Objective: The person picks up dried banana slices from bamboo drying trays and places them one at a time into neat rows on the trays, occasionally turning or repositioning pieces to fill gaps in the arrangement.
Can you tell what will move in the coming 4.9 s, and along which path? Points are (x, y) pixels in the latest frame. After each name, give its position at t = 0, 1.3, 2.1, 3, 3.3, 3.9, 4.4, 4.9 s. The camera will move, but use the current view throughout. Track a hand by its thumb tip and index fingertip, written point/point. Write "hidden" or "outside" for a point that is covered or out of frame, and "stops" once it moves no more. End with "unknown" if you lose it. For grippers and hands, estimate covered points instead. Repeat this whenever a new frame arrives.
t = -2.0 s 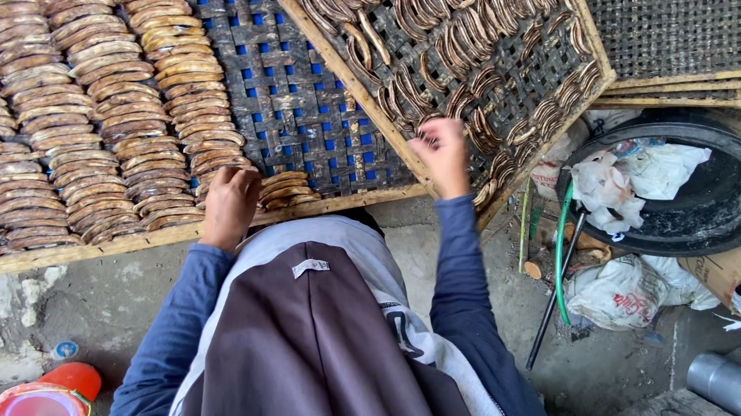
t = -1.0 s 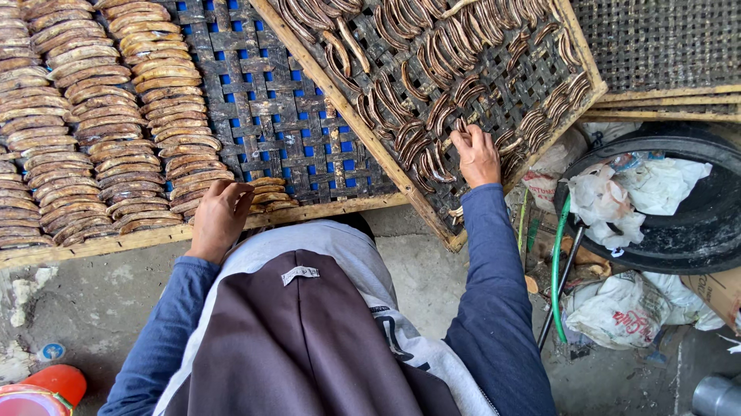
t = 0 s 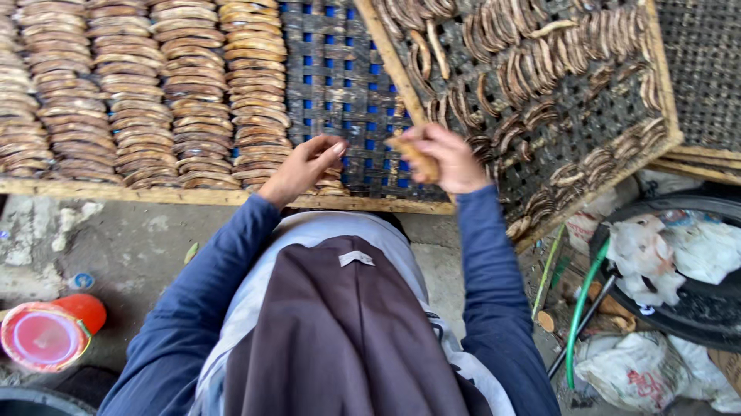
bunch of golden banana slices: (415, 157) (343, 161) (326, 154) stops
short banana slice piece: hidden hidden hidden hidden (516, 166) (352, 198) (363, 202) (368, 206)
left hand: (337, 152)/(342, 152) (323, 140)/(322, 141) (312, 158)/(312, 152) (313, 163)/(313, 158) (302, 159)/(303, 155) (339, 194)/(342, 188) (354, 207)/(355, 199) (355, 205)/(354, 197)
right hand: (425, 148)/(416, 139) (341, 152)/(330, 143) (354, 160)/(352, 155) (505, 147)/(513, 139) (519, 161)/(528, 154) (370, 199)/(370, 192) (375, 199)/(377, 190) (390, 210)/(387, 204)

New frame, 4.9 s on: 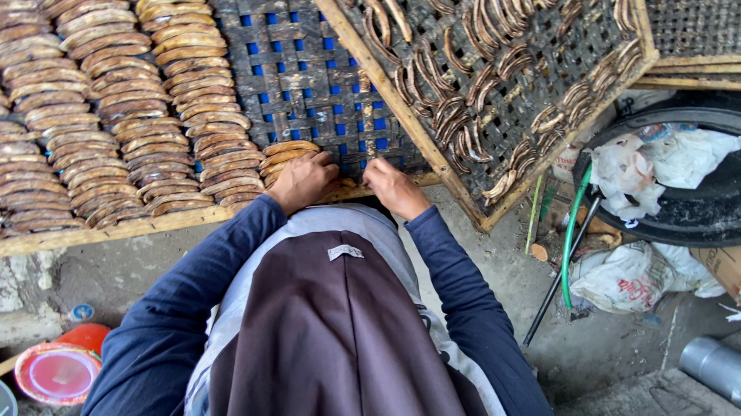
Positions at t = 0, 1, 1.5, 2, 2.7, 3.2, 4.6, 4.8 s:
left hand: (335, 184)/(332, 176) (317, 176)/(313, 167) (316, 171)/(312, 164) (310, 168)/(306, 162) (269, 137)/(264, 136) (277, 142)/(271, 139) (269, 146)/(264, 127) (266, 138)/(258, 125)
right hand: (372, 181)/(367, 176) (507, 156)/(519, 158) (514, 160)/(530, 153) (461, 74)/(467, 63) (454, 44)/(458, 35) (468, 33)/(470, 36) (404, 111)/(407, 101) (429, 116)/(440, 107)

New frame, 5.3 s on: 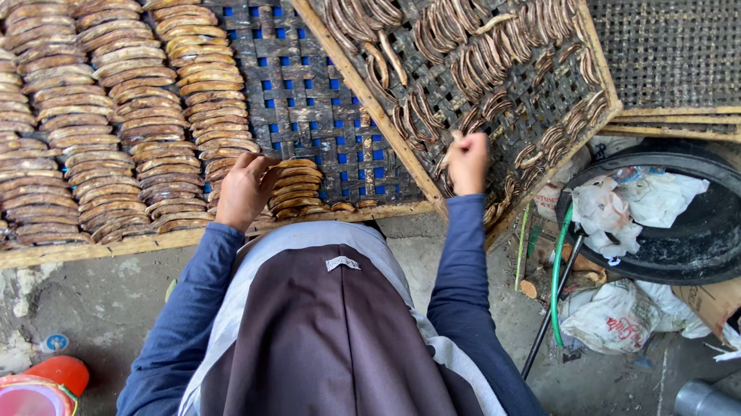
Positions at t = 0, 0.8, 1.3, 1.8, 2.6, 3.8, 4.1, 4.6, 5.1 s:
bunch of brown banana slices: (452, 150) (278, 139) (280, 152) (280, 154) (287, 153) (287, 153) (287, 153) hidden hidden
thin dark banana slice: hidden hidden hidden hidden (470, 121) (295, 118) (288, 121) (300, 148) (332, 184)
left hand: (279, 169)/(276, 161) (276, 152)/(275, 148) (280, 156)/(271, 150) (268, 162)/(267, 155) (262, 166)/(259, 161) (277, 137)/(280, 133) (273, 136)/(273, 132) (297, 146)/(302, 138) (323, 172)/(326, 168)
right hand: (453, 147)/(461, 142) (302, 139)/(294, 130) (301, 148)/(293, 143) (296, 152)/(296, 150) (457, 136)/(469, 133) (302, 130)/(304, 116) (300, 129)/(300, 119) (313, 152)/(318, 149) (335, 183)/(340, 175)

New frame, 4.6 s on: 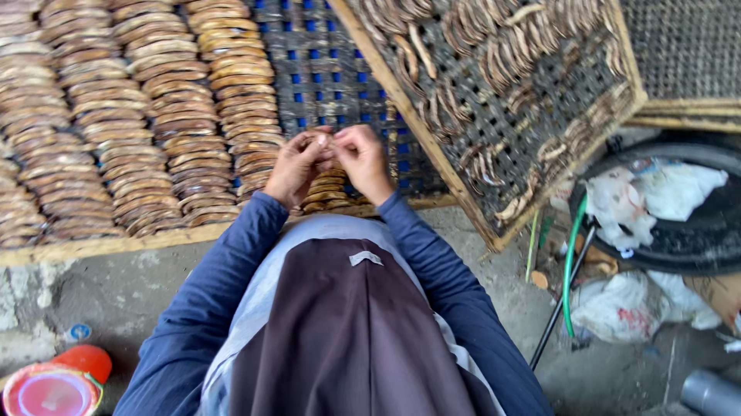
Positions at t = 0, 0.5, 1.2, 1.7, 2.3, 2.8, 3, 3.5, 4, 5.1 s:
thin dark banana slice: (325, 141) (355, 176) (359, 169) (312, 130) (299, 133) (307, 132) stops
long pale banana slice: (423, 51) (423, 51) (423, 51) (423, 51) (423, 51) (423, 51) (405, 51) (300, 104) (307, 114) (293, 123)
curved orange-brown banana slice: (409, 57) (409, 57) (409, 57) (409, 57) (409, 57) (409, 57) (409, 57) (409, 57) (409, 57) (294, 106)
left hand: (319, 138)/(323, 130) (344, 164)/(347, 160) (341, 156)/(352, 155) (295, 136)/(294, 129) (279, 137)/(277, 123) (291, 146)/(288, 132) (295, 145)/(293, 132) (281, 112)/(281, 99) (286, 124)/(278, 114) (262, 115)/(263, 103)
right hand: (336, 145)/(341, 141) (357, 175)/(361, 167) (366, 166)/(364, 157) (322, 135)/(321, 125) (311, 134)/(307, 128) (409, 60)/(416, 58) (412, 60)/(414, 60) (309, 104)/(310, 97) (331, 99)/(330, 97) (296, 102)/(296, 98)

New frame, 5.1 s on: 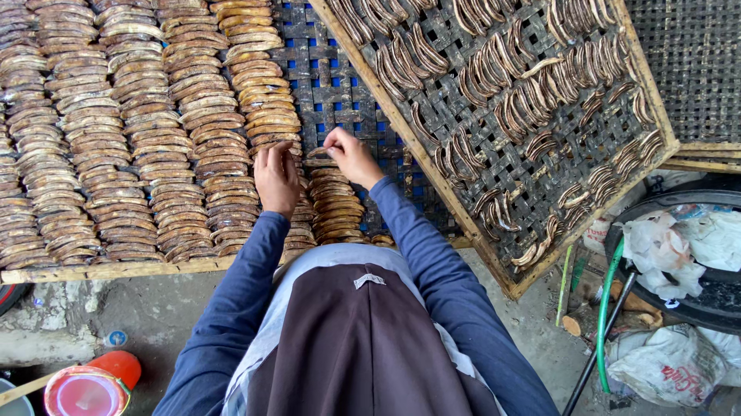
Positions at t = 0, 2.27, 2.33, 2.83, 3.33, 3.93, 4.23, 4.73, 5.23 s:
small golden banana slice: hidden hidden hidden (592, 111) (595, 101) (366, 174) (370, 189) (389, 176) (343, 176)
narrow tan banana slice: hidden hidden hidden hidden hidden hidden (557, 134) (402, 174) (352, 179)
right hand: (324, 144)/(324, 141) (527, 53)/(547, 40) (524, 54)/(540, 45) (585, 104)/(598, 99) (576, 109)/(586, 104) (527, 136)/(535, 136) (550, 138)/(560, 141) (434, 178)/(433, 175) (555, 110)/(569, 107)

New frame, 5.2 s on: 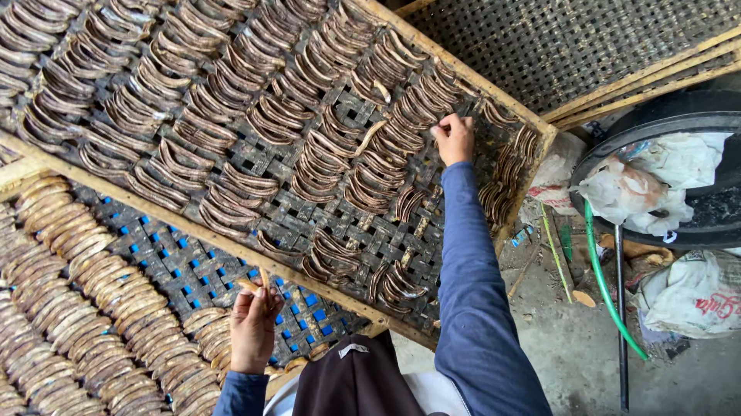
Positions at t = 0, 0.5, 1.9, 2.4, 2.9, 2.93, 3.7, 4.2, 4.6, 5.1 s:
small golden banana slice: (250, 287) (234, 311) (223, 266) (226, 269) (226, 269) (226, 269) (226, 269) hidden hidden hidden
narrow tan banana slice: (265, 281) (248, 304) (212, 271) (216, 262) (212, 261) (210, 261) (209, 261) (223, 260) stops
small amber banana slice: (443, 127) (446, 148) hidden hidden hidden hidden (187, 271) (210, 267) (207, 259) (221, 243)
left hand: (260, 294)/(261, 288) (245, 314)/(245, 307) (224, 265)/(217, 264) (223, 267)/(212, 261) (210, 264)/(206, 260) (206, 264)/(205, 260) (200, 266)/(195, 267) (219, 266)/(214, 261) (212, 264)/(206, 261) (206, 255)/(201, 247)
right hand: (431, 125)/(442, 118) (450, 140)/(459, 130) (252, 254)/(250, 253) (237, 252)/(231, 246) (224, 251)/(223, 248) (224, 249)/(223, 246) (222, 247)/(217, 244) (237, 248)/(230, 248) (228, 246)/(225, 241) (233, 239)/(226, 233)

